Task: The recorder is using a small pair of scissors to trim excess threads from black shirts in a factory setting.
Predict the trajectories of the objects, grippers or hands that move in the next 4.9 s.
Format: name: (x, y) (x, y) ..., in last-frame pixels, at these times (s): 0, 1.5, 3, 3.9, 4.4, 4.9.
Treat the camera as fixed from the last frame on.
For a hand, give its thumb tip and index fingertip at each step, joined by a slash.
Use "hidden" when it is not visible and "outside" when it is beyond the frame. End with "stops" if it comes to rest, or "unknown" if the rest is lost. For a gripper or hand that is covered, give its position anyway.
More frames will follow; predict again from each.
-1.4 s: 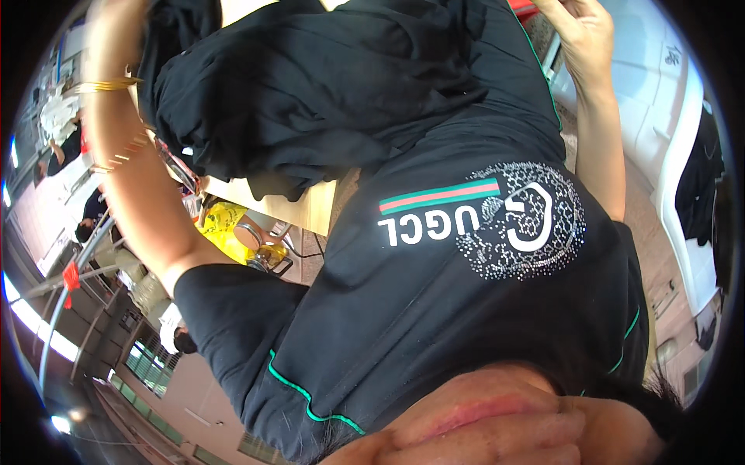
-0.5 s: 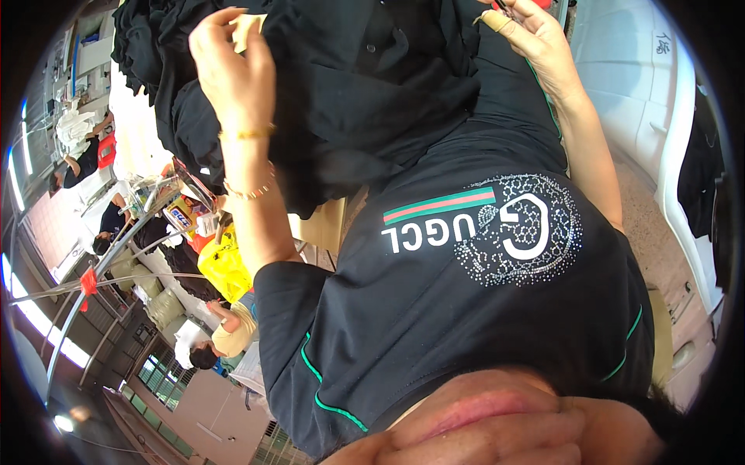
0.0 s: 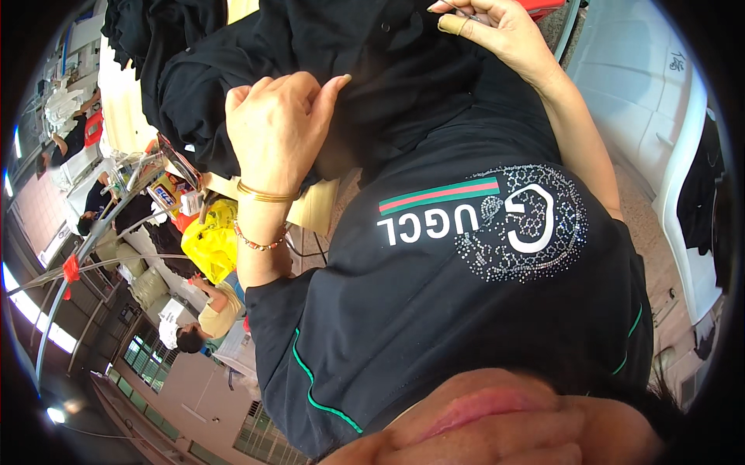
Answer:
black button-up shirt: (338, 76) (332, 90) (359, 85) (364, 82) (359, 66) (333, 65)
small thread scissors: (468, 14) (453, 18) (484, 10) (432, 17) outside outside
left hand: (341, 86)/(310, 98) (273, 66)/(273, 45) (347, 24)/(362, 5) (364, 26)/(382, 4) (314, 10)/outside (291, 23)/outside
right hand: (471, 32)/(453, 17) (424, 38)/(421, 9) (451, 23)/outside (425, 34)/outside (467, 0)/outside (436, 8)/outside

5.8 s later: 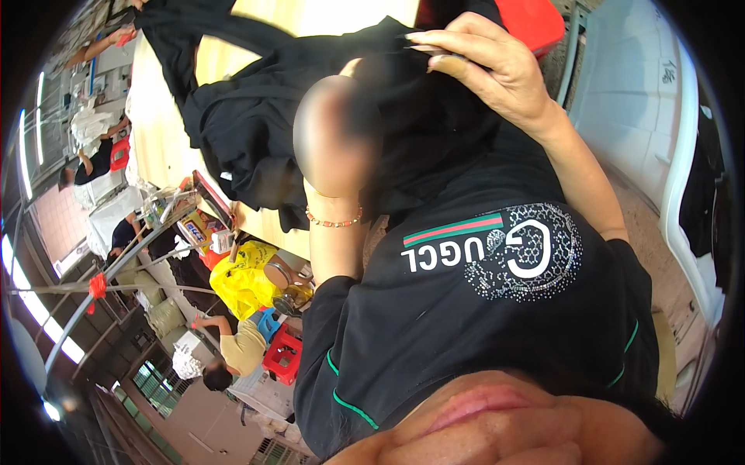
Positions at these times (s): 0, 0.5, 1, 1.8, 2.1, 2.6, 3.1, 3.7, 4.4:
black button-up shirt: (378, 116) (365, 128) (349, 143) (349, 143) (340, 102) (338, 100) (351, 126) (355, 130) (380, 110)
small thread scissors: (440, 50) (536, 13) (535, 49) hidden hidden (471, 18) (507, 2) (508, 17) (513, 12)
right hand: (435, 65)/(411, 36) (524, 26)/outside (514, 51)/(511, 27) outside (458, 40)/(454, 22) (456, 31)/(454, 24) (486, 10)/(490, 15) (490, 16)/(498, 21) (500, 16)/(498, 18)

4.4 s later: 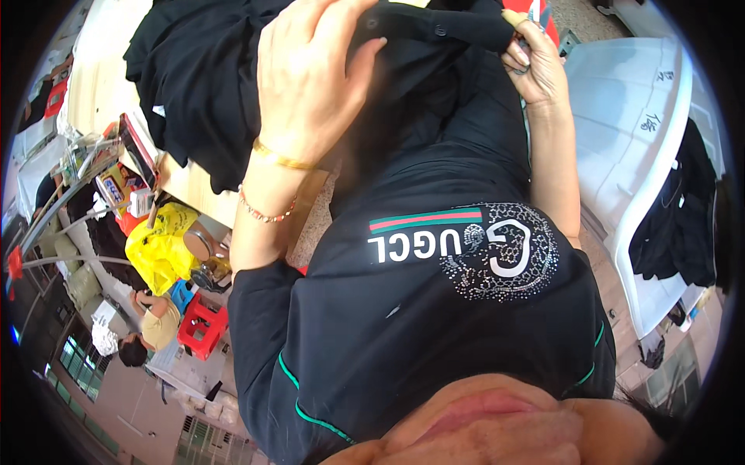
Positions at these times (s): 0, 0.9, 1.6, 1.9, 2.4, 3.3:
black button-up shirt: (367, 70) (316, 92) (327, 105) (324, 106) (357, 73) (329, 77)
small thread scissors: (532, 23) (348, 29) (345, 31) (340, 33) (521, 13) (407, 15)
left hand: (348, 36)/outside (297, 31)/(300, 34) (305, 28)/(308, 32) (300, 32)/(304, 35) (371, 38)/(364, 2) (338, 12)/(350, 5)
right hand: (517, 21)/(514, 22) (357, 41)/(329, 13) (358, 37)/(322, 20) (356, 32)/(321, 19) (481, 5)/outside (410, 23)/outside

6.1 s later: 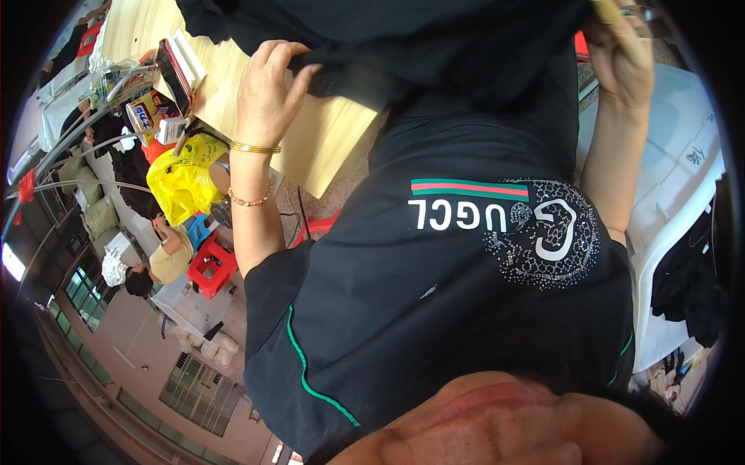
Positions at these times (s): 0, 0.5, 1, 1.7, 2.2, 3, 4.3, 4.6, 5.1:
black button-up shirt: (396, 41) outside (350, 1) (333, 5) outside (323, 2) (379, 52) (388, 51) (387, 53)
small thread scissors: hidden hidden hidden (533, 42) (539, 32) (543, 38) (552, 0) outside (462, 6)
left hand: (316, 71)/(300, 52) (232, 77)/(241, 51) (305, 50)/(297, 31) (456, 29)/(474, 13) (429, 38)/(462, 21) (446, 5)/outside (376, 27)/(386, 13) (379, 19)/(392, 5) (379, 17)/(393, 2)

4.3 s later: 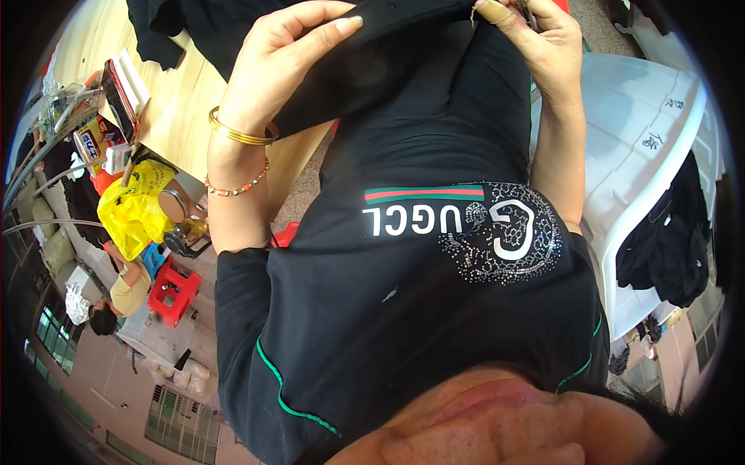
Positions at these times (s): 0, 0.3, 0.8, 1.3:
small thread scissors: (521, 9) (500, 8) (432, 13) (415, 15)
left hand: (336, 32)/(348, 17) (341, 24)/(355, 9) (341, 21)/(357, 6) (357, 9)/(373, 3)
right hand: (484, 10)/(497, 16) (460, 10)/outside (422, 29)/outside (414, 30)/outside

